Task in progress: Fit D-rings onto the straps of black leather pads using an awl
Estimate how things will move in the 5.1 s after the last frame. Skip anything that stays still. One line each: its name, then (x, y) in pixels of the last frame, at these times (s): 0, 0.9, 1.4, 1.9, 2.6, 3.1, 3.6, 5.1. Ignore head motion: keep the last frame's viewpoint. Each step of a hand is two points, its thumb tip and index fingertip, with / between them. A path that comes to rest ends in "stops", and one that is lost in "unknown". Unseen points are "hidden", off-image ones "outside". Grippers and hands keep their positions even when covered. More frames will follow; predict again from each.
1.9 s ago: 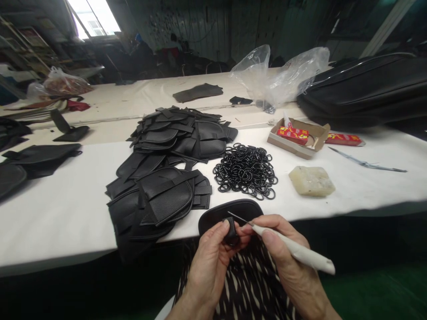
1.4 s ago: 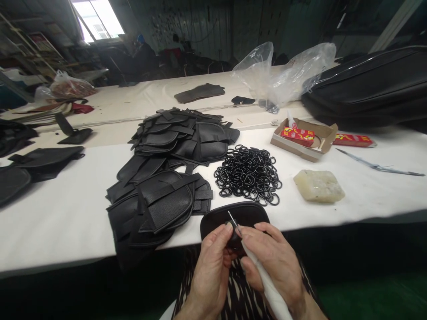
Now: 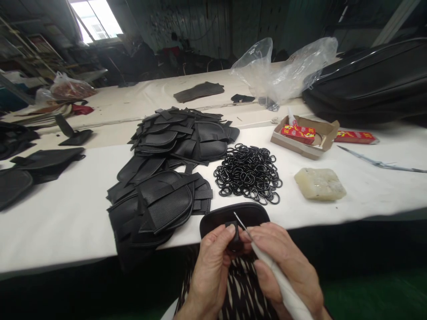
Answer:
white-handled awl: (272, 271) (424, 225) (386, 206) (403, 220) (307, 241) (306, 250) (331, 257) (253, 261)
black leather pad with strap: (234, 225) hidden hidden (231, 219) (240, 218) (240, 219) (240, 221) (238, 217)
right hand: (257, 259)/(248, 245) (376, 195)/(363, 213) (351, 186)/(348, 203) (361, 194)/(351, 205) (277, 223)/(270, 232) (273, 232)/(269, 245) (300, 237)/(288, 240) (241, 253)/(232, 239)

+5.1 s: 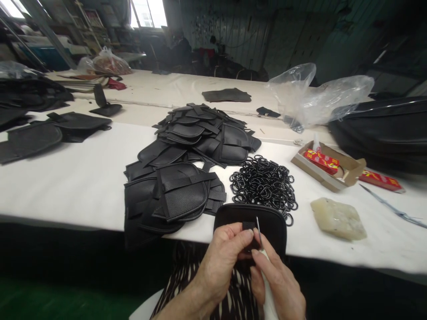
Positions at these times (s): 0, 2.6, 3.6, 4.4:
white-handled awl: (266, 277) (286, 268) (293, 235) (319, 259)
black leather pad with strap: (250, 227) (74, 135) stops
black quilted leather pad: (181, 190) (182, 193) (252, 219) (210, 199)
left hand: (258, 229)/(262, 243) (203, 181)/(203, 181) (246, 188)/(240, 192) (242, 165)/(237, 169)
right hand: (252, 264)/(247, 248) (275, 262)/(272, 249) (298, 224)/(285, 216) (299, 248)/(301, 234)

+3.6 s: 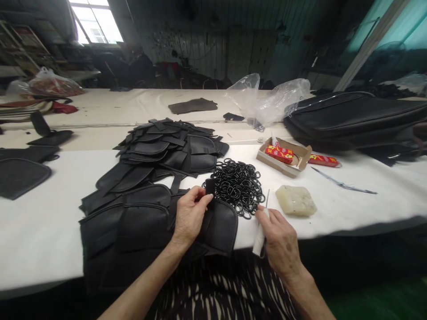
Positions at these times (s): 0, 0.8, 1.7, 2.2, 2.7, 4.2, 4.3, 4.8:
white-handled awl: (262, 229) (283, 245) (250, 239) (240, 232) (232, 234) (229, 244) (230, 244) (233, 246)
black leather pad with strap: hidden (206, 200) (221, 255) (216, 255) (210, 255) stops
black quilted leather pad: (215, 226) (169, 218) stops
black metal D-ring: hidden (265, 225) (237, 215) (232, 213) (224, 213) (218, 215) (219, 216) (218, 224)
left hand: (213, 196)/(208, 201) (206, 176)/(202, 180) (226, 225)/(229, 232) (224, 225)/(227, 234) (225, 220)/(227, 233) (222, 223)/(223, 205) (221, 224)/(223, 206) (218, 227)/(222, 218)
right hand: (263, 218)/(254, 213) (268, 240)/(268, 226) (248, 223)/(238, 222) (243, 220)/(234, 225) (232, 219)/(226, 215) (228, 228)/(218, 225) (229, 225)/(220, 225) (228, 229)/(219, 231)

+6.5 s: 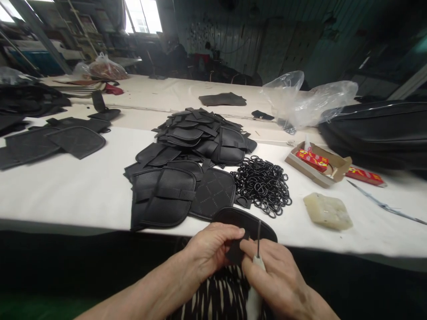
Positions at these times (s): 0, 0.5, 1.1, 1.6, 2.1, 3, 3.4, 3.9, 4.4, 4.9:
black leather pad with strap: (244, 231) (238, 227) (240, 234) (239, 234) (239, 234) (240, 234) (237, 235) (237, 239) (238, 232) (236, 220)
left hand: (250, 233)/(244, 238) (238, 229)/(240, 227) (245, 234)/(248, 236) (238, 239)/(231, 232) (246, 240)/(248, 240) (245, 236)/(247, 246) (242, 239)/(244, 250) (242, 241)/(243, 256) (242, 231)/(243, 249) (240, 222)/(241, 229)
right hand: (251, 261)/(241, 269) (251, 244)/(246, 248) (250, 245)/(248, 256) (249, 248)/(244, 243) (249, 246)/(250, 259) (252, 249)/(249, 251) (250, 250)/(248, 257) (248, 250)/(248, 260) (249, 247)/(248, 253) (248, 239)/(245, 245)

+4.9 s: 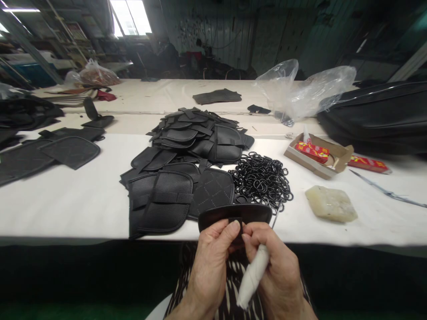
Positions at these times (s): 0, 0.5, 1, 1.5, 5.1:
white-handled awl: (257, 268) (248, 258) (252, 257) (253, 238) (414, 252)
black leather pad with strap: (235, 222) (229, 215) (228, 221) (222, 227) (236, 217)
left hand: (238, 224)/(241, 231) (229, 216)/(235, 226) (230, 219)/(235, 228) (228, 224)/(237, 232) (239, 223)/(243, 224)
right hand: (248, 240)/(245, 248) (243, 237)/(239, 242) (245, 237)/(242, 240) (242, 226)/(240, 223) (366, 218)/(359, 230)

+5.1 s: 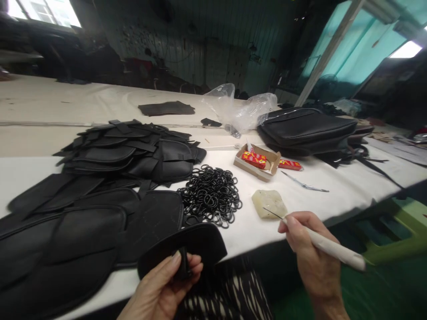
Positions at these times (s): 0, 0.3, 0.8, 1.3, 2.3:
white-handled awl: (319, 241) (270, 277) (246, 278) (242, 298) (267, 276)
black leather pad with strap: (183, 251) (179, 262) (176, 266) (175, 266) (173, 269)
left hand: (187, 257)/(191, 257) (183, 258)/(192, 263) (183, 260)/(195, 265) (181, 259)/(190, 266) (179, 258)/(188, 269)
right hand: (290, 220)/(288, 230) (242, 258)/(241, 267) (214, 261)/(213, 281) (208, 285)/(212, 301) (258, 268)/(256, 267)

